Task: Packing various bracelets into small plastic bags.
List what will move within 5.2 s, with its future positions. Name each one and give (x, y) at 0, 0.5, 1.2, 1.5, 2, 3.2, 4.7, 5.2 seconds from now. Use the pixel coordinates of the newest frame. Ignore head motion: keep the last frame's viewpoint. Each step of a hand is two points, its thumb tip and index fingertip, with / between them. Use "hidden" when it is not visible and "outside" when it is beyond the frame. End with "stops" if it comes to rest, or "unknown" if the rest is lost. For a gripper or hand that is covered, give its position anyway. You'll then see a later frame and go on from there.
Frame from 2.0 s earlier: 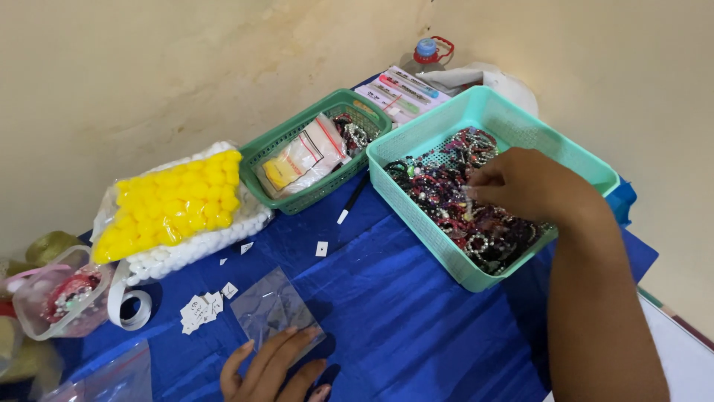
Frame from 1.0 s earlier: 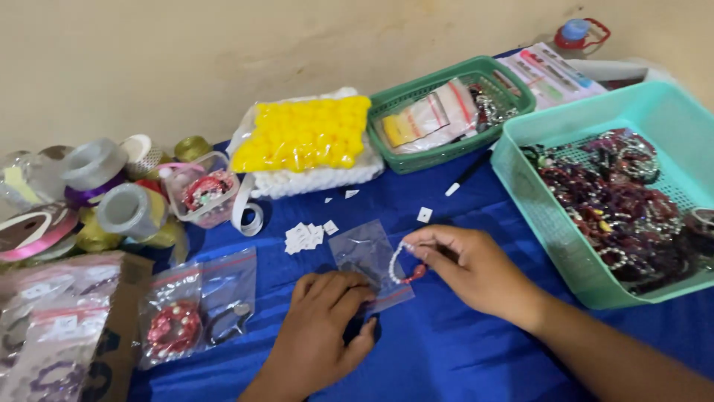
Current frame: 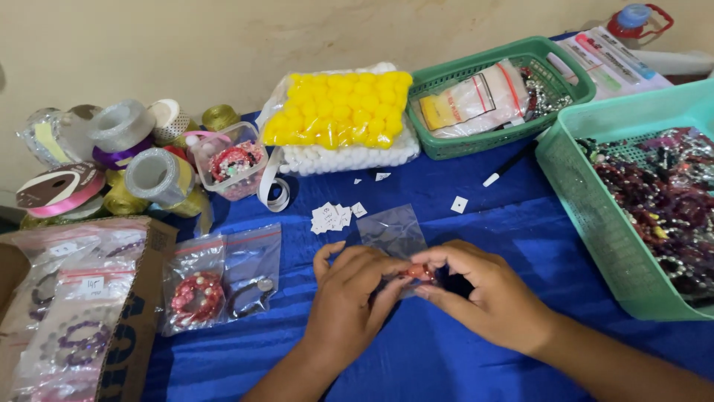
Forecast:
red and white beaded bracelet: (419, 274) (445, 253) (443, 242) stops
small clear zip bag: (394, 240) (399, 249) (400, 233) (391, 227) (375, 234) (369, 252) (398, 299) (398, 305)
left hand: (402, 285)/(404, 269) (404, 308)/(405, 283) (397, 283)/(398, 270) (408, 295)/(405, 279) (404, 293)/(403, 277) (400, 304)/(393, 291) (413, 346)/(393, 251) (411, 342)/(394, 257)
right hand: (425, 293)/(417, 260) (447, 251)/(437, 232) (419, 281)/(418, 272) (423, 279)/(418, 265) (418, 284)/(414, 268) (416, 292)/(410, 277) (418, 295)/(420, 291) (414, 310)/(404, 293)

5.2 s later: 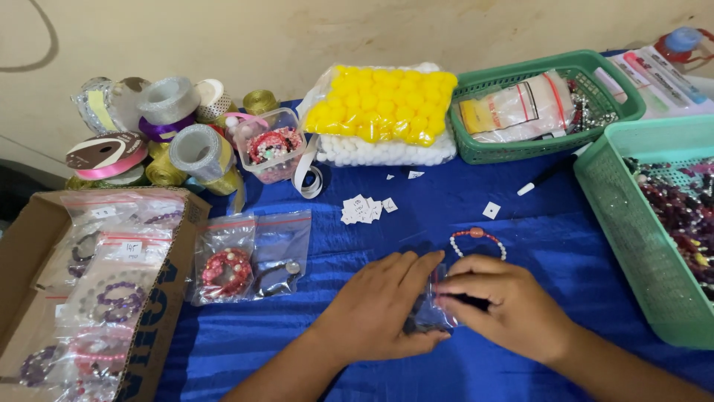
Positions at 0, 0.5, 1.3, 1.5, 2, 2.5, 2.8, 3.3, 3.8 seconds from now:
red and white beaded bracelet: (477, 243) (477, 243) (456, 283) (437, 290) (430, 302) (425, 293) (439, 288) (432, 328) (429, 322)
small clear zip bag: (430, 301) (426, 300) (418, 290) (424, 293) (421, 294) (420, 288) (428, 314) (439, 300) (436, 302)
left hand: (443, 338)/(433, 252) (436, 333)/(428, 267) (432, 319)/(411, 248) (437, 327)/(419, 252) (437, 327)/(425, 254) (436, 312)/(419, 254) (428, 281)/(420, 268) (423, 266)/(418, 243) (424, 303)/(427, 275)
right hand: (446, 308)/(438, 290) (456, 303)/(449, 275) (467, 298)/(450, 276) (468, 298)/(449, 270) (460, 321)/(428, 294) (449, 313)/(429, 284) (469, 283)/(458, 263) (469, 288)/(463, 246) (450, 286)/(439, 263)

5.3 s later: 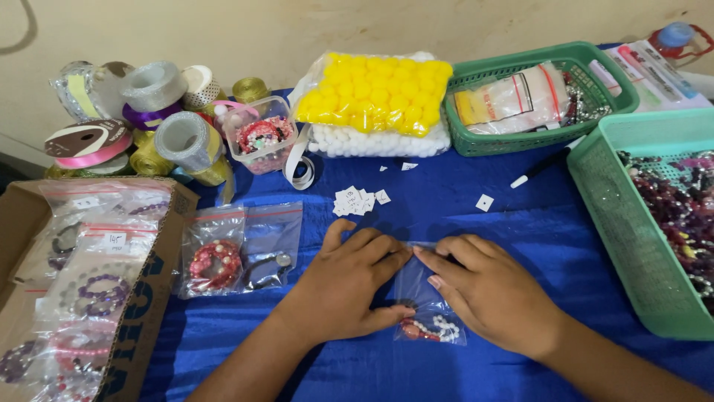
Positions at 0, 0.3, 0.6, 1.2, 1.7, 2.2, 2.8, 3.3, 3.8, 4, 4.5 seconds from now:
red and white beaded bracelet: (430, 329) (432, 329) (435, 329) (432, 326) (433, 325) (284, 281) hidden hidden (277, 267) stops
small clear zip bag: (431, 295) (433, 295) (434, 296) (431, 292) (433, 290) (294, 249) (291, 241) (281, 223) (283, 229) stops
left hand: (410, 318)/(408, 256) (412, 319)/(409, 256) (408, 288)/(406, 255) (409, 279)/(401, 253) (417, 284)/(395, 279) (277, 232)/(256, 247) (274, 221)/(253, 211) (322, 251)/(284, 217) (379, 270)/(354, 229) (436, 294)/(436, 259) (436, 292)/(440, 258)
right hand: (433, 286)/(417, 251) (434, 288)/(418, 254) (451, 287)/(431, 256) (479, 275)/(466, 256) (467, 272)/(466, 247) (473, 265)/(469, 238) (471, 266)/(470, 238) (471, 270)/(468, 243) (466, 282)/(459, 252) (457, 295)/(449, 267) (554, 234)/(551, 209)

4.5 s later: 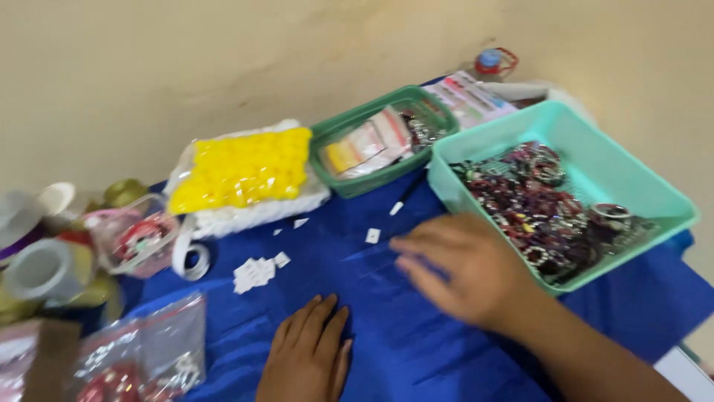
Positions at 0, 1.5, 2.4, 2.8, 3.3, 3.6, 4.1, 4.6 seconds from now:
black bracelet with yellow flower: hidden hidden hidden (543, 166) (556, 175) (545, 184) (407, 285) (354, 314)
left hand: (347, 343)/(341, 309) (343, 356)/(344, 325) (345, 354)/(347, 323) (345, 355)/(348, 323) (343, 354)/(346, 322) (344, 355)/(346, 323) (352, 353)/(330, 292) (358, 353)/(355, 311)
right hand: (407, 268)/(399, 246) (574, 155)/(574, 161) (531, 198)/(532, 185) (555, 165)/(547, 165) (581, 169)/(559, 152) (555, 181)/(541, 175) (414, 275)/(404, 260) (346, 243)/(340, 205)

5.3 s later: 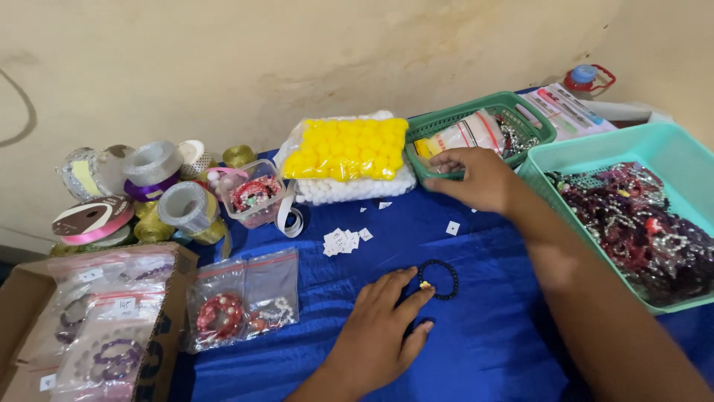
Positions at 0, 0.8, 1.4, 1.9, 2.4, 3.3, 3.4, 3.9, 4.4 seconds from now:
small clear zip bag: hidden (433, 252) (387, 251) (406, 250) (406, 251) (409, 248) (405, 247) (407, 249) (410, 269)
left hand: (429, 330)/(430, 292) (424, 309)/(406, 286) (381, 278)/(371, 255) (385, 278)/(331, 239) (416, 305)/(409, 290) (404, 296)/(397, 288) (405, 295)/(401, 288) (407, 296)/(403, 288) (402, 296)/(385, 299)
right hand: (433, 190)/(433, 168) (454, 241)/(443, 237) (430, 292)/(416, 285) (437, 272)/(425, 272) (420, 290)/(418, 284) (414, 294)/(411, 278) (414, 295)/(412, 280) (421, 284)/(412, 278) (414, 290)/(422, 283)

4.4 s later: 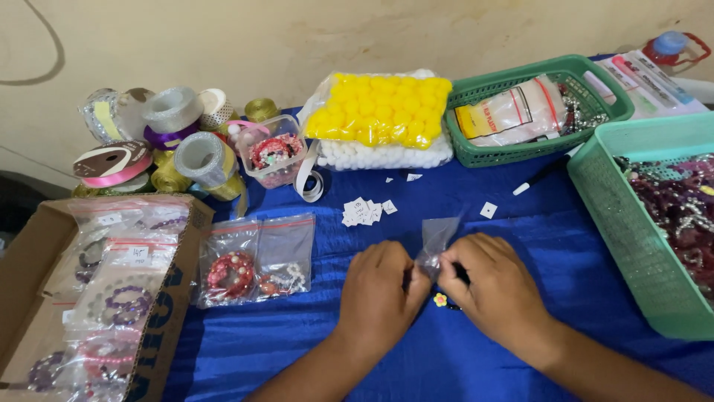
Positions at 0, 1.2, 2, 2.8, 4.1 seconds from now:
black bracelet with yellow flower: (448, 297) (448, 297) (448, 297) (418, 283) (412, 288)
small clear zip bag: (436, 246) (419, 253) (402, 268) (411, 280) (411, 276)
left hand: (424, 273)/(406, 274) (432, 288)/(424, 261) (417, 305)/(399, 227) (431, 317)/(415, 243) (436, 307)/(414, 237)
right hand: (438, 269)/(448, 262) (453, 254)/(450, 239) (466, 311)/(449, 253) (450, 293)/(439, 264) (434, 294)/(425, 275)

